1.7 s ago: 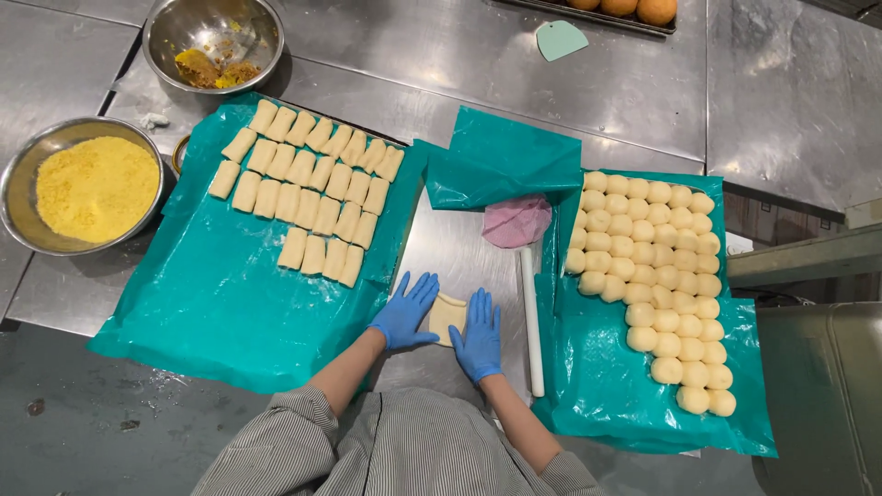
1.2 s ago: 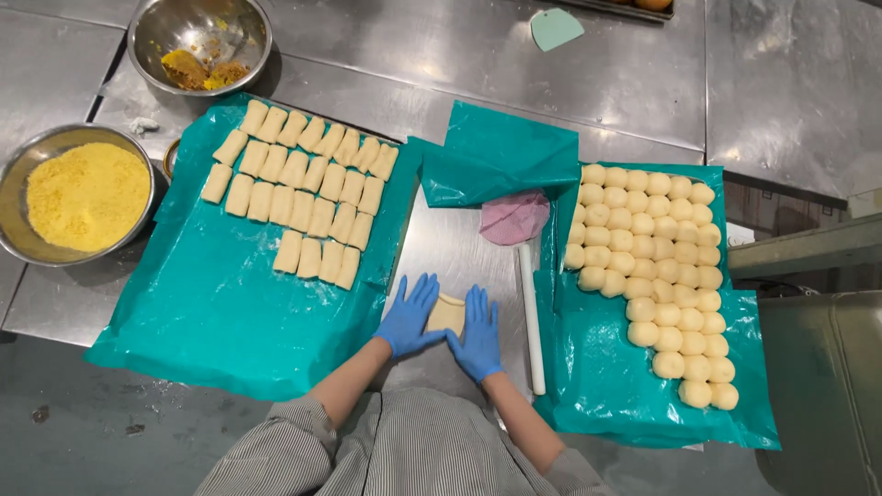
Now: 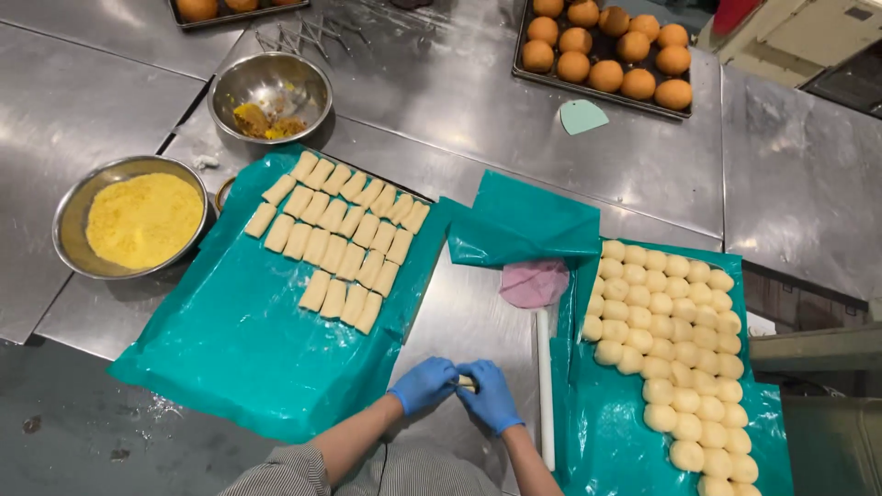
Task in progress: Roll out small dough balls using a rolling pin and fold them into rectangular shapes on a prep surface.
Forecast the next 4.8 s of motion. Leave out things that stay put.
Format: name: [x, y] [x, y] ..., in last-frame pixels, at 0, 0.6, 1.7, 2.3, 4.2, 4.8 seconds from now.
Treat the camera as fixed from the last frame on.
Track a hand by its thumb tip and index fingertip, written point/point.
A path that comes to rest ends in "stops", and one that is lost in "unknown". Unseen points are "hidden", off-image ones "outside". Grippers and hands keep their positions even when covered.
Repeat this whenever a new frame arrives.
pale dough piece: [466, 382] [436, 356] [295, 272] [307, 277] stops
pale dough piece: [591, 328] [591, 328] [591, 328] hidden [608, 328] [475, 360]
left hand: [456, 385]/[452, 378] [433, 357]/[436, 349] [291, 273]/[281, 266] [421, 327]/[421, 307] unknown
right hand: [459, 388]/[462, 372] [435, 361]/[450, 329] [525, 348]/[531, 329] [574, 316]/[583, 312] [604, 311]/[609, 318] [480, 367]/[490, 351]

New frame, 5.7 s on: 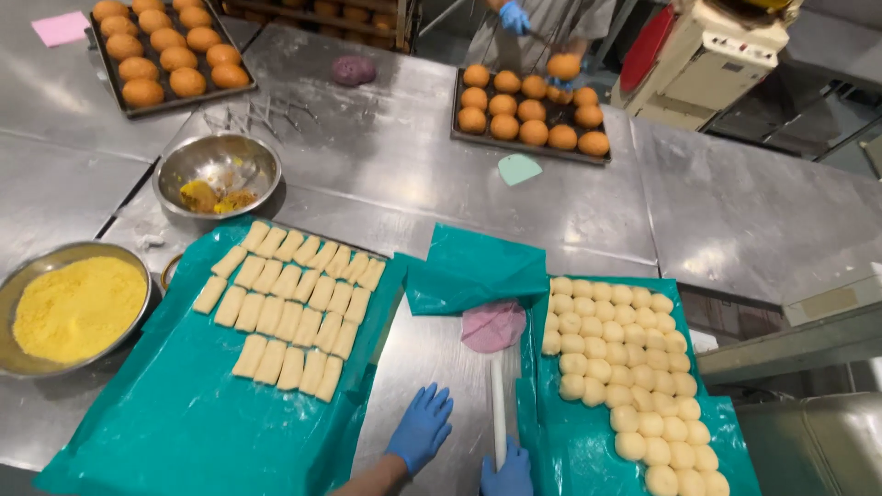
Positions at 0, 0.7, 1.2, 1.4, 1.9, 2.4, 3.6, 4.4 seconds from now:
pale dough piece: hidden [419, 418] [415, 394] [414, 398] [421, 402] [419, 423] [414, 463] [412, 442]
white rolling pin: [499, 417] [418, 373] [417, 317] [416, 353] [424, 394] [414, 474] [496, 444] [496, 444]
left hand: [447, 423]/[449, 397] [403, 430]/[395, 395] [409, 328]/[400, 300] [410, 354]/[404, 323] [411, 382]/[396, 348] [395, 491]/[389, 445] [411, 453]/[416, 420] [415, 483]/[403, 416]
right hand: [488, 452]/[509, 428] [439, 437]/[445, 406] [434, 380]/[429, 361] [436, 404]/[432, 386] [449, 394]/[469, 360] outside/[453, 474] [424, 441]/[424, 408] [413, 470]/[432, 422]

